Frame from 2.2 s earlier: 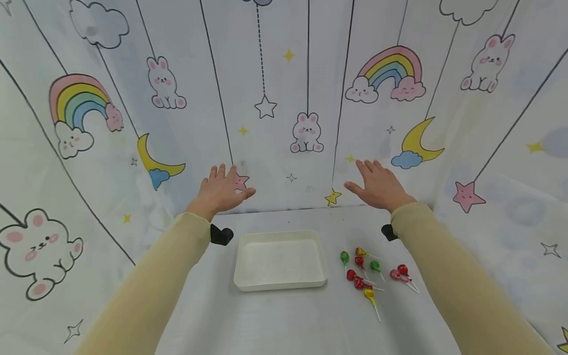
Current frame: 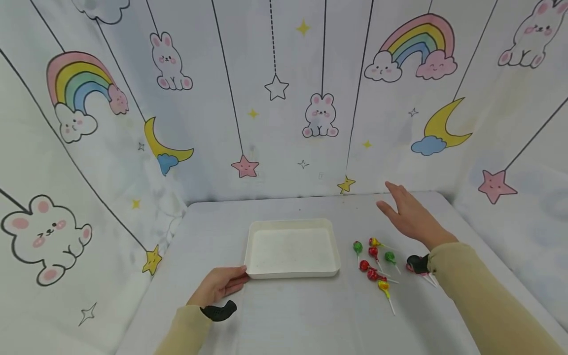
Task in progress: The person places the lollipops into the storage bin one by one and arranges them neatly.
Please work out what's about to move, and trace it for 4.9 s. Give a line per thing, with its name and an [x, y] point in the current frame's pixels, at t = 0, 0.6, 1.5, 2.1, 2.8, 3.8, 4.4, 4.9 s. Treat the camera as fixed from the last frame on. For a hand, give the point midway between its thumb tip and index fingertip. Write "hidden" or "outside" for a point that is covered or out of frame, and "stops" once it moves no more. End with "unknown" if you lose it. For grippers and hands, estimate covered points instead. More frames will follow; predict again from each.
red lollipop: [420, 262] [420, 262] [419, 262] [421, 255] [401, 249] [306, 229] [255, 231] [254, 230]
right hand: [385, 195] [397, 213] [420, 263] [424, 258] [402, 247] [307, 231] [258, 236] [256, 237]

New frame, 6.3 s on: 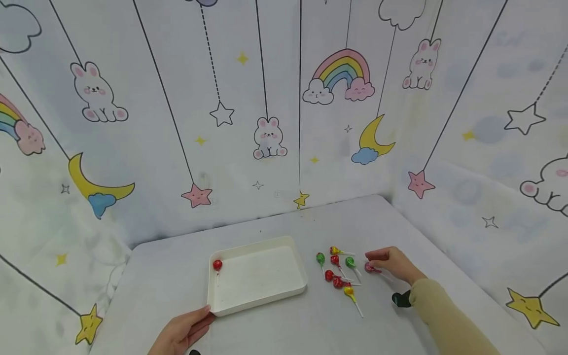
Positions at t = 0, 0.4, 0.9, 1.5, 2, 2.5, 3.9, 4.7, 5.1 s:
pink lollipop: [369, 267] [369, 266] [359, 245] [262, 234] [229, 262] stops
right hand: [368, 260] [368, 268] [360, 245] [264, 234] [230, 263] [228, 263] [248, 249] [343, 240] [335, 245]

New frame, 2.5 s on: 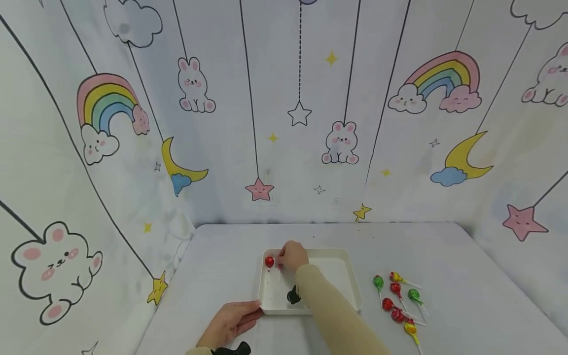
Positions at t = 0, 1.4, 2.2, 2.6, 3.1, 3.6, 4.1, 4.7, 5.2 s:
yellow lollipop: [395, 277] [395, 277] [395, 277] [395, 277] [394, 277] [401, 255] [361, 237] [302, 255] [291, 260]
right hand: [279, 262] [302, 254] [408, 269] [398, 271] [394, 279] [401, 256] [363, 237] [304, 256] [291, 261]

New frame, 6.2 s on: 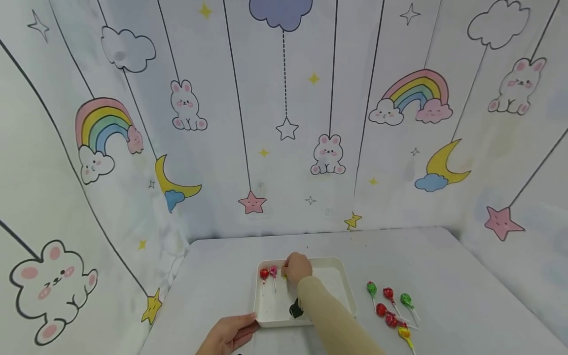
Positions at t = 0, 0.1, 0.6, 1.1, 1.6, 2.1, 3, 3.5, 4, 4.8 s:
green lollipop: [406, 299] [406, 299] [406, 299] [406, 299] [406, 299] [406, 299] [398, 281] [338, 262] [300, 265] [298, 270]
right hand: [285, 272] [284, 272] [290, 270] [324, 254] [395, 270] [407, 297] [399, 281] [340, 261] [301, 267] [299, 271]

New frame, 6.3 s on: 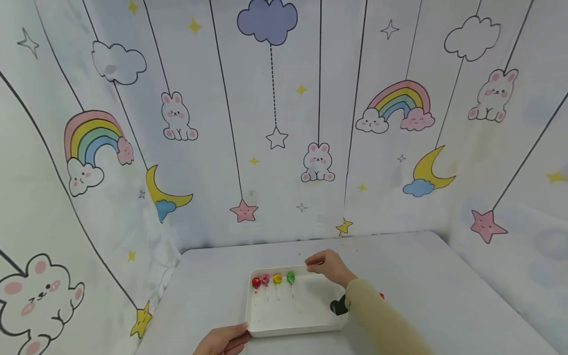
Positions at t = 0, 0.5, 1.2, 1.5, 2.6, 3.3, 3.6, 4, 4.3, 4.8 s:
red lollipop: [379, 298] [379, 298] [379, 298] [380, 295] [336, 266] [305, 276] stops
right hand: [309, 268] [363, 266] [378, 298] [381, 296] [337, 267] [305, 279] stops

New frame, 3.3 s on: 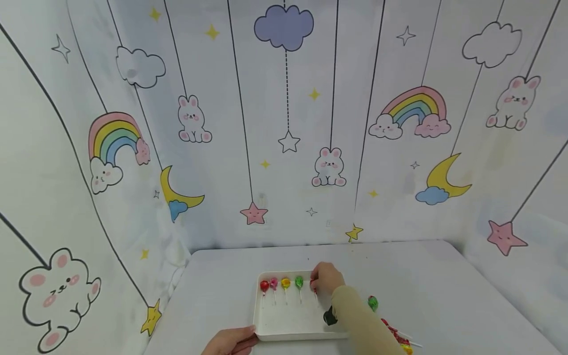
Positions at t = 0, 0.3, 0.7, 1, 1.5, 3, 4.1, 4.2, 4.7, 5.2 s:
green lollipop: [373, 303] [373, 303] [373, 303] [373, 303] [373, 303] [373, 303] [374, 299] [373, 294] [323, 283] [276, 299]
right hand: [314, 284] [311, 285] [311, 285] [311, 284] [313, 282] [374, 297] [375, 297] [374, 293] [324, 283] [275, 300]

